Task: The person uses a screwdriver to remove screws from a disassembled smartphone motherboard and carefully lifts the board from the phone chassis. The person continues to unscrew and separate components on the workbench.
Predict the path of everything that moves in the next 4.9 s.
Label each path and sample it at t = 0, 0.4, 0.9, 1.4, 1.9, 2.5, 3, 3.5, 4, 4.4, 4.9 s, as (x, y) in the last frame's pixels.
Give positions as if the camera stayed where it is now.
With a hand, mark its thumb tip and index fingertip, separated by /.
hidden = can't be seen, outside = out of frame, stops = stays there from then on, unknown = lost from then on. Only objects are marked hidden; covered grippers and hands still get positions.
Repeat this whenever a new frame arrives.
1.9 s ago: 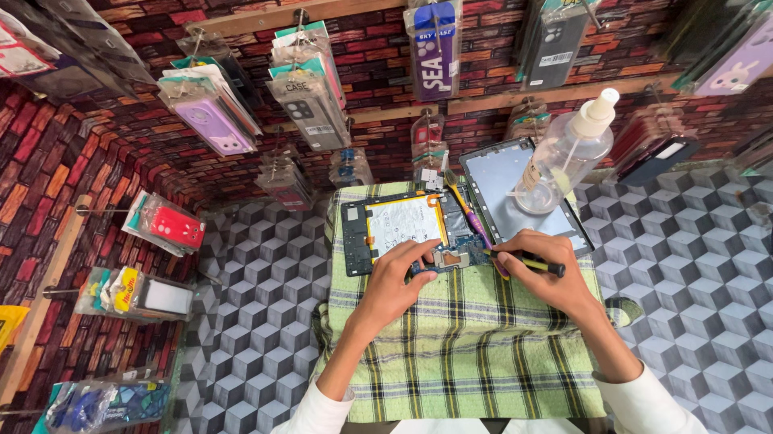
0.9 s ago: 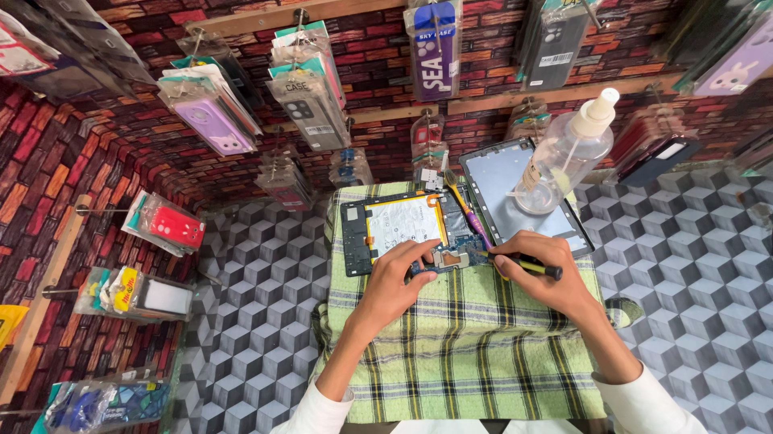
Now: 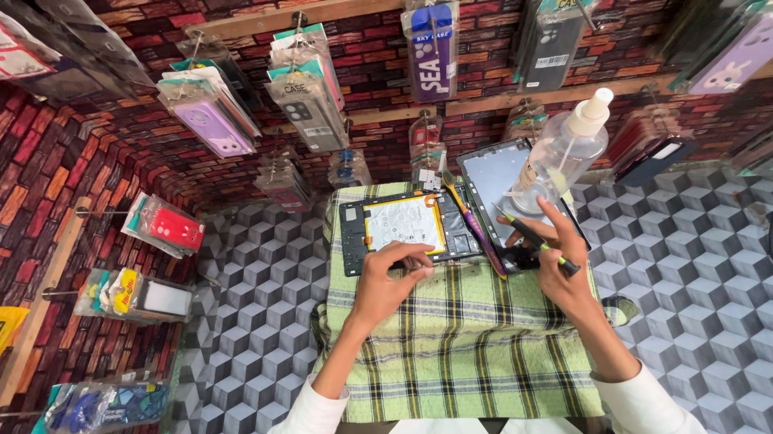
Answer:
black and green screwdriver: (535, 239) (504, 228) (494, 210) (510, 220) (527, 259) (535, 248) (509, 227) (511, 232) (500, 241) (532, 253) (523, 279)
blue motherboard: (444, 264) (441, 255) (431, 254) (423, 240) (415, 225) (417, 226) (423, 233) (436, 247) (440, 263) (452, 266) (448, 263)
yellow and purple toothbrush: (473, 224) (473, 224) (474, 218) (477, 215) (490, 247) (502, 236) (485, 223) stops
left hand: (431, 272)/(433, 249) (426, 266)/(425, 242) (410, 250)/(412, 242) (395, 233)/(404, 236) (380, 230)/(387, 231) (384, 232)/(392, 230) (391, 236)/(399, 235) (417, 247)/(413, 238) (443, 292)/(437, 247) (439, 284)/(443, 249) (432, 277)/(433, 241)
right hand: (547, 257)/(539, 200) (482, 249)/(490, 240) (474, 238)/(485, 229) (499, 246)/(491, 225) (517, 290)/(512, 274) (519, 276)/(512, 257) (505, 258)/(494, 223) (473, 239)/(499, 246) (478, 255)/(489, 258) (496, 258)/(507, 256) (502, 275)/(507, 258)

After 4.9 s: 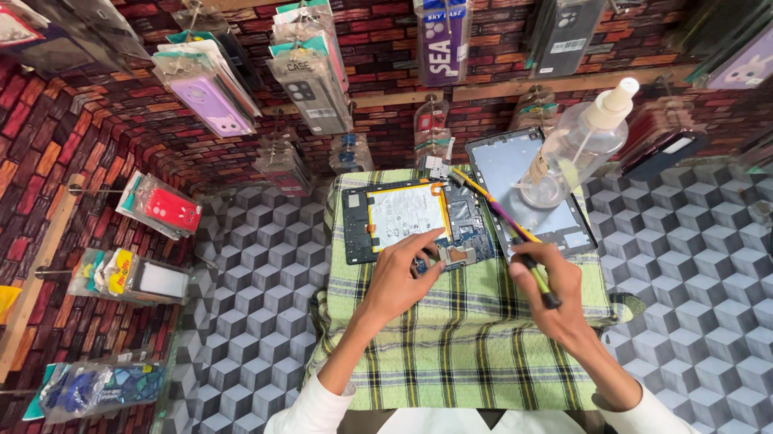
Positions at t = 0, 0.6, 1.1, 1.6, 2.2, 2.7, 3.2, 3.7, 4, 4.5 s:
black and green screwdriver: (535, 271) (517, 275) (522, 272) (522, 272) (521, 269) (513, 276) (489, 281) (490, 280) (491, 278) (489, 285)
right hand: (514, 266)/(519, 248) (505, 272)/(510, 253) (510, 268)/(513, 261) (506, 267)/(512, 256) (508, 265)/(506, 255) (501, 273)/(501, 265) (485, 289)/(479, 272) (486, 293)/(478, 270) (485, 282)/(485, 263) (485, 288)/(485, 274)

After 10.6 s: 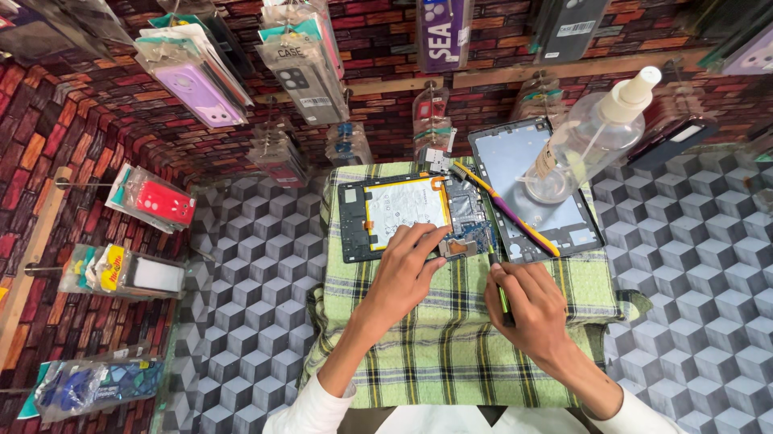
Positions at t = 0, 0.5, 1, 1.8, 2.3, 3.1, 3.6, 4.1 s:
right hand: (494, 279)/(496, 270) (494, 279)/(496, 269) (489, 288)/(489, 275) (495, 282)/(499, 277) (483, 285)/(485, 271) (477, 289)/(475, 269) (485, 286)/(486, 272) (491, 289)/(495, 282)

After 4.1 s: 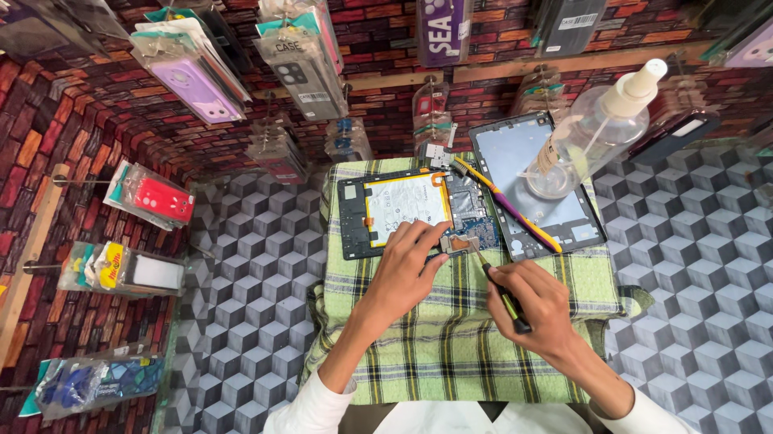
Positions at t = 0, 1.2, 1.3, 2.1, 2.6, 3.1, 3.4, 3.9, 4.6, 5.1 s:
black and green screwdriver: (501, 291) (509, 292) (510, 292) (511, 288) (515, 283) (518, 282) (520, 281) (520, 285) (515, 284) (519, 290)
left hand: (445, 256)/(448, 222) (444, 257)/(449, 223) (444, 257)/(449, 223) (444, 258)/(450, 223) (444, 258)/(449, 223) (444, 258)/(449, 224) (445, 257)/(450, 223) (444, 258)/(450, 223) (445, 258)/(452, 225) (446, 260)/(458, 238)
right hand: (493, 285)/(497, 277) (501, 283)/(505, 279) (503, 282)/(507, 279) (501, 279)/(507, 273) (504, 277)/(511, 271) (507, 274)/(512, 271) (509, 271)/(509, 266) (508, 276)/(511, 266) (505, 277)/(509, 268) (509, 279)/(512, 274)

